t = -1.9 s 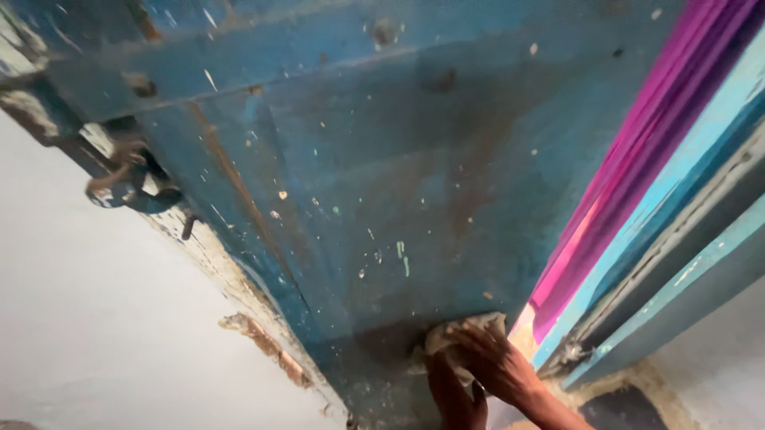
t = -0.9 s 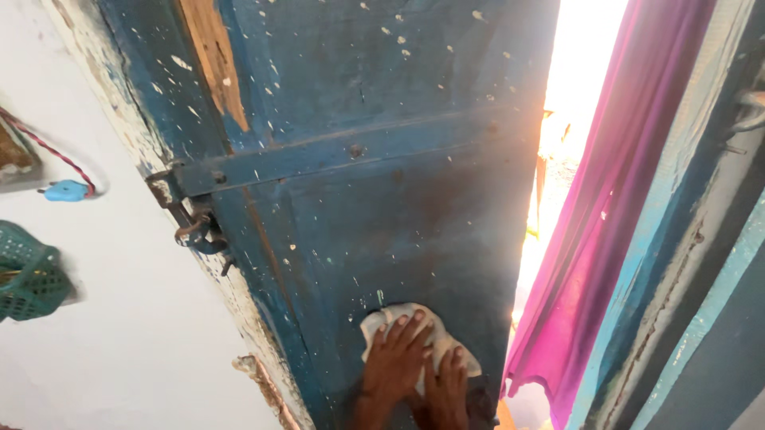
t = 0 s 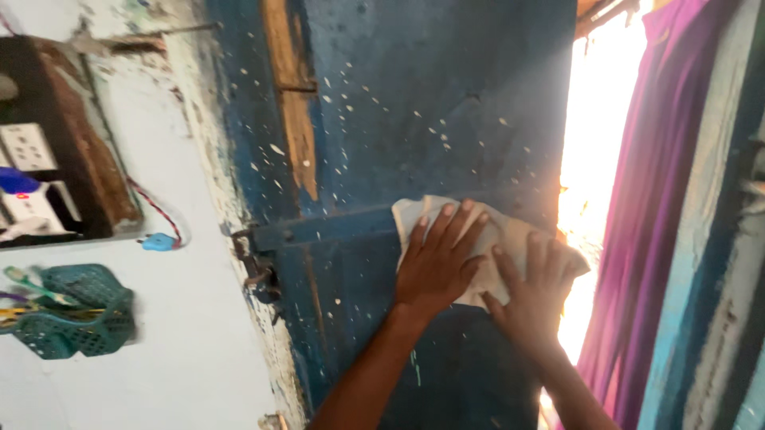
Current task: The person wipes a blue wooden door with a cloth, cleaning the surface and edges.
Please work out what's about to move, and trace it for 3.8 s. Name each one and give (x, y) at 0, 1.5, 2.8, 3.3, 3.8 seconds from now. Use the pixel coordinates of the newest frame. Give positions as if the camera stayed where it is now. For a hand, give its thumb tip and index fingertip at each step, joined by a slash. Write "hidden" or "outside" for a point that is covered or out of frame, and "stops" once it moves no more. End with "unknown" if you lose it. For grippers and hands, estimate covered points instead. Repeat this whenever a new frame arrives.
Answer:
beige and grey striped cloth: (484, 251) (491, 304) hidden hidden (498, 346)
left hand: (483, 257)/(483, 215) (509, 307)/(506, 271) unknown
right hand: (487, 297)/(499, 249) (508, 347)/(521, 309) unknown

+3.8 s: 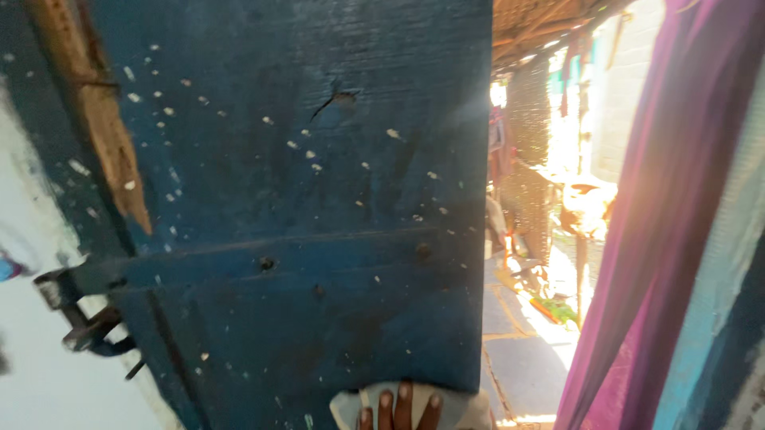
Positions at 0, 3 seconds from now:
beige and grey striped cloth: (409, 408) outside
left hand: (442, 419)/(434, 388) outside

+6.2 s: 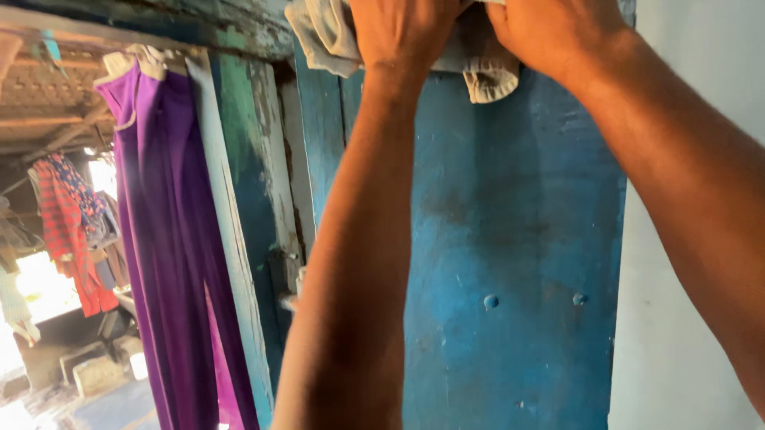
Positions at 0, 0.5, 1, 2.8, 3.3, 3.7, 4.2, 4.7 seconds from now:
beige and grey striped cloth: hidden (445, 29) outside outside outside outside outside outside
blue wooden door leaf: hidden (462, 243) (435, 207) outside outside (30, 426) stops

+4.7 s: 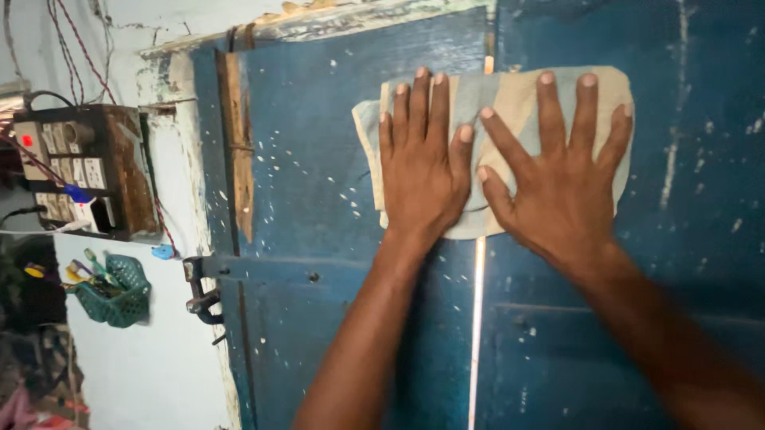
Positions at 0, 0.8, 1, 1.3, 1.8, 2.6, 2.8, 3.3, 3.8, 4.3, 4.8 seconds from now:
beige and grey striped cloth: (493, 153) (340, 129) (368, 132) (424, 107) (527, 88) outside outside outside outside (693, 183) (713, 276)
left hand: (466, 125)/(439, 74) (319, 124)/(288, 97) (349, 128)/(315, 104) (435, 105)/(398, 73) (560, 70)/(521, 14) outside outside unknown
right hand: (483, 168)/(487, 113) (339, 143)/(322, 104) (371, 138)/(350, 105) (445, 109)/(436, 73) (567, 85)/(572, 41) outside outside unknown

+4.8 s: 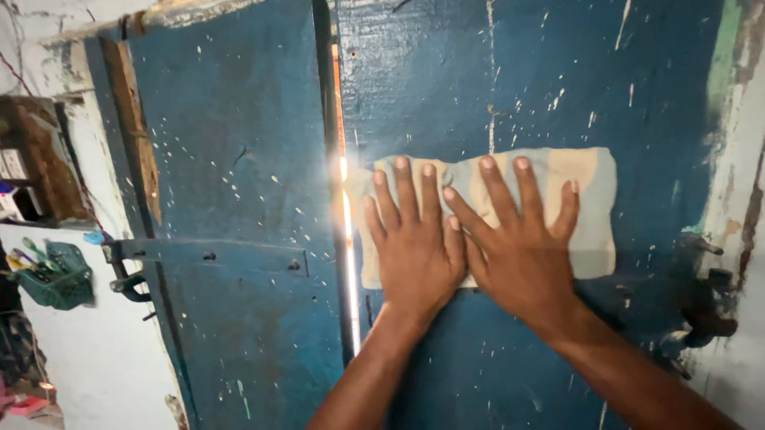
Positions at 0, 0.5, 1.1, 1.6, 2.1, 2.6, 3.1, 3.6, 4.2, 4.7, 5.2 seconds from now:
beige and grey striped cloth: (480, 219) (559, 154) (510, 111) (457, 208) (467, 254) (446, 348) (418, 356) (526, 377) (561, 399) (530, 406) (503, 413)
left hand: (451, 217)/(426, 169) (540, 140)/(538, 76) (459, 92)/(441, 40) (409, 209)/(390, 165) (437, 286)/(403, 244) (403, 384)/(396, 340) (387, 384)/(377, 337) (497, 386)/(480, 338) (542, 420)/(532, 369) (481, 415)/(478, 372) (445, 424)/(447, 382)
right hand: (462, 233)/(450, 194) (542, 171)/(548, 116) (470, 115)/(468, 61) (427, 224)/(410, 183) (461, 284)/(428, 258) (440, 379)/(409, 351) (396, 402)/(400, 358) (512, 407)/(509, 360) outside/(559, 393) (500, 425)/(507, 382) (475, 424)/(484, 385)

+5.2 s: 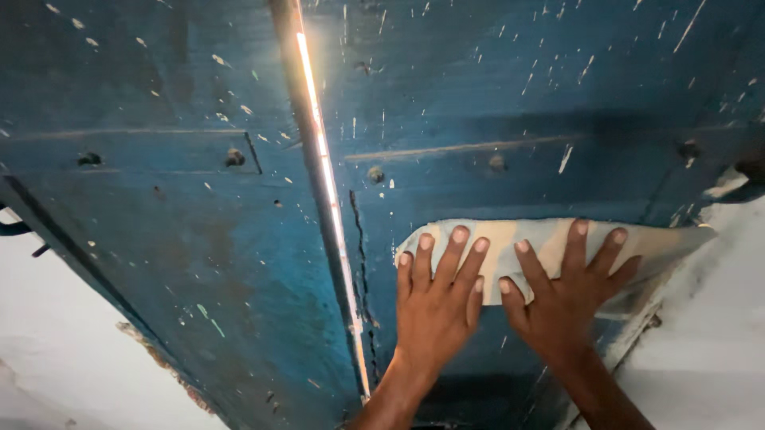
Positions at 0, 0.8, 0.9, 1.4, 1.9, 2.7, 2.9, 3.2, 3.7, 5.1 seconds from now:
beige and grey striped cloth: (544, 260) (474, 306) (491, 283) (505, 257) (464, 358) (466, 403) (485, 398) (550, 352) (666, 256) (531, 421)
left hand: (476, 283)/(480, 242) (439, 318)/(425, 287) (453, 298)/(437, 265) (470, 271)/(456, 231) (437, 365)/(425, 345) (448, 418)/(427, 398) (465, 414)/(440, 392) (520, 372)/(492, 349) (660, 271)/(666, 231) outside/(528, 429)
right hand: (507, 277)/(519, 238) (454, 333)/(453, 299) (466, 315)/(469, 275) (486, 293)/(501, 238) (458, 383)/(466, 345) (487, 420)/(464, 406) (512, 409)/(481, 398) (561, 370)/(541, 351) (680, 280)/(707, 241) outside/(551, 404)

